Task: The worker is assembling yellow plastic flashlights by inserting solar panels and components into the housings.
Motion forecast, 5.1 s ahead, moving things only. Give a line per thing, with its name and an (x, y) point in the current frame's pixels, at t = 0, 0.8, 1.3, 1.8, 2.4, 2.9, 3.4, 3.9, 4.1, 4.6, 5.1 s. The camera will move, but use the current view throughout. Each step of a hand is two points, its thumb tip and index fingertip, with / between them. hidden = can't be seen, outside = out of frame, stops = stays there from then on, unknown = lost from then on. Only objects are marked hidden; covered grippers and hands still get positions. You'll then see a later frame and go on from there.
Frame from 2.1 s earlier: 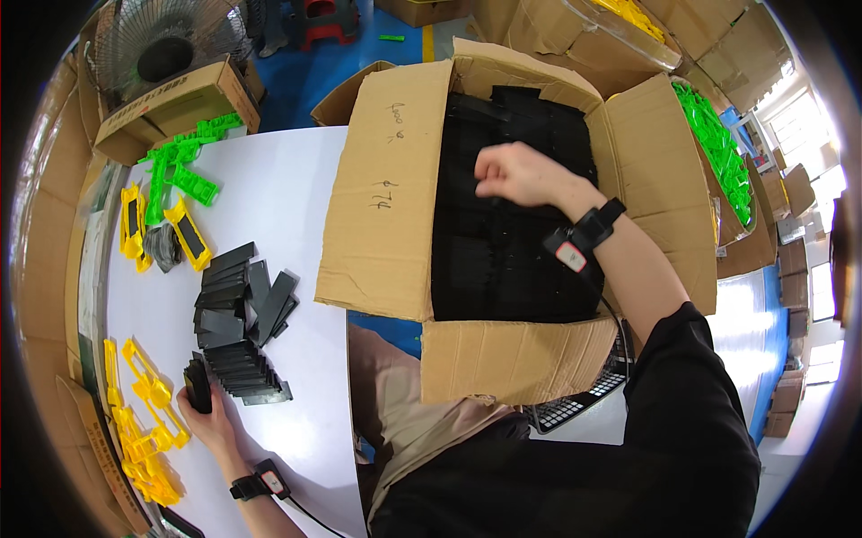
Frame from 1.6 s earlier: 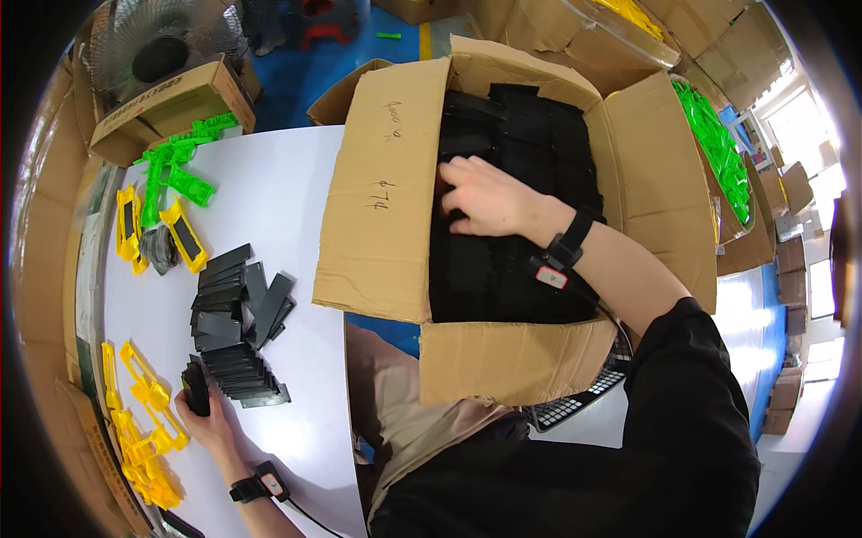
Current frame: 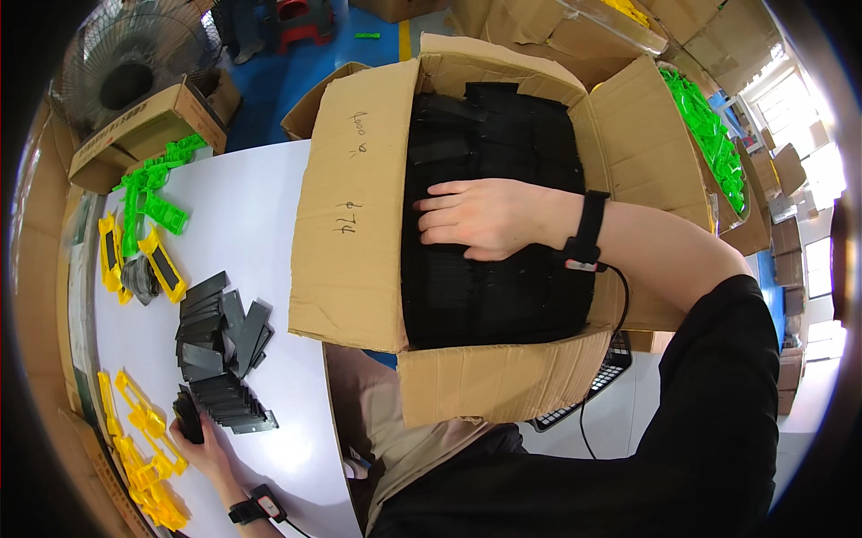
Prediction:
right hand: (466, 249)/(435, 239) (441, 286)/(407, 237) (410, 294)/(396, 251) (425, 297)/(397, 245) (409, 302)/(381, 254) (406, 301)/(380, 260) (408, 303)/(382, 258) (412, 302)/(378, 252) (412, 304)/(377, 257) (410, 311)/(384, 278) (415, 305)/(388, 283)

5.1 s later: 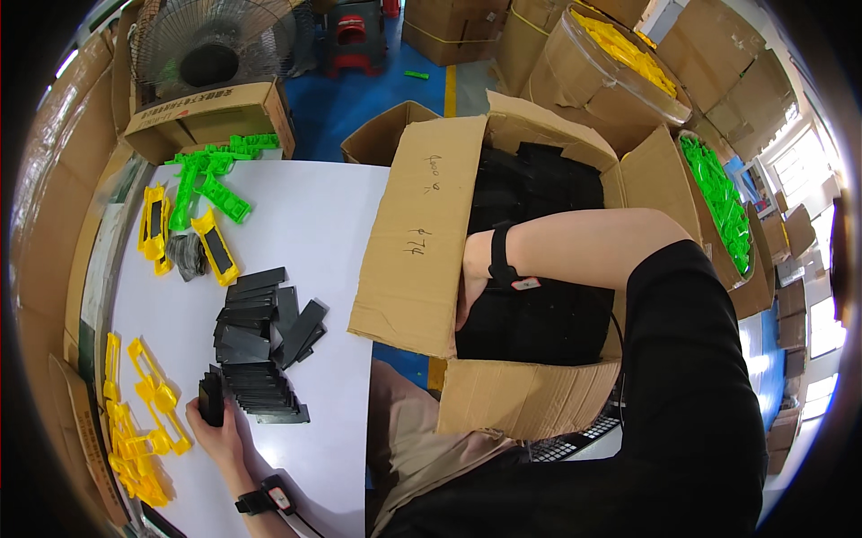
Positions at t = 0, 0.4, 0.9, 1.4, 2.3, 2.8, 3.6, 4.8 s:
small stack of black solar panels: (211, 398) (211, 399) (210, 396) (194, 402) (213, 400) (212, 401) (212, 401) (220, 404)
right hand: (454, 329)/(428, 309) (453, 327)/(430, 309) (523, 291)/(507, 257) (583, 354)/(581, 295) (497, 358)/(520, 301) (455, 317)/(456, 271) (441, 318)/(433, 270) unknown

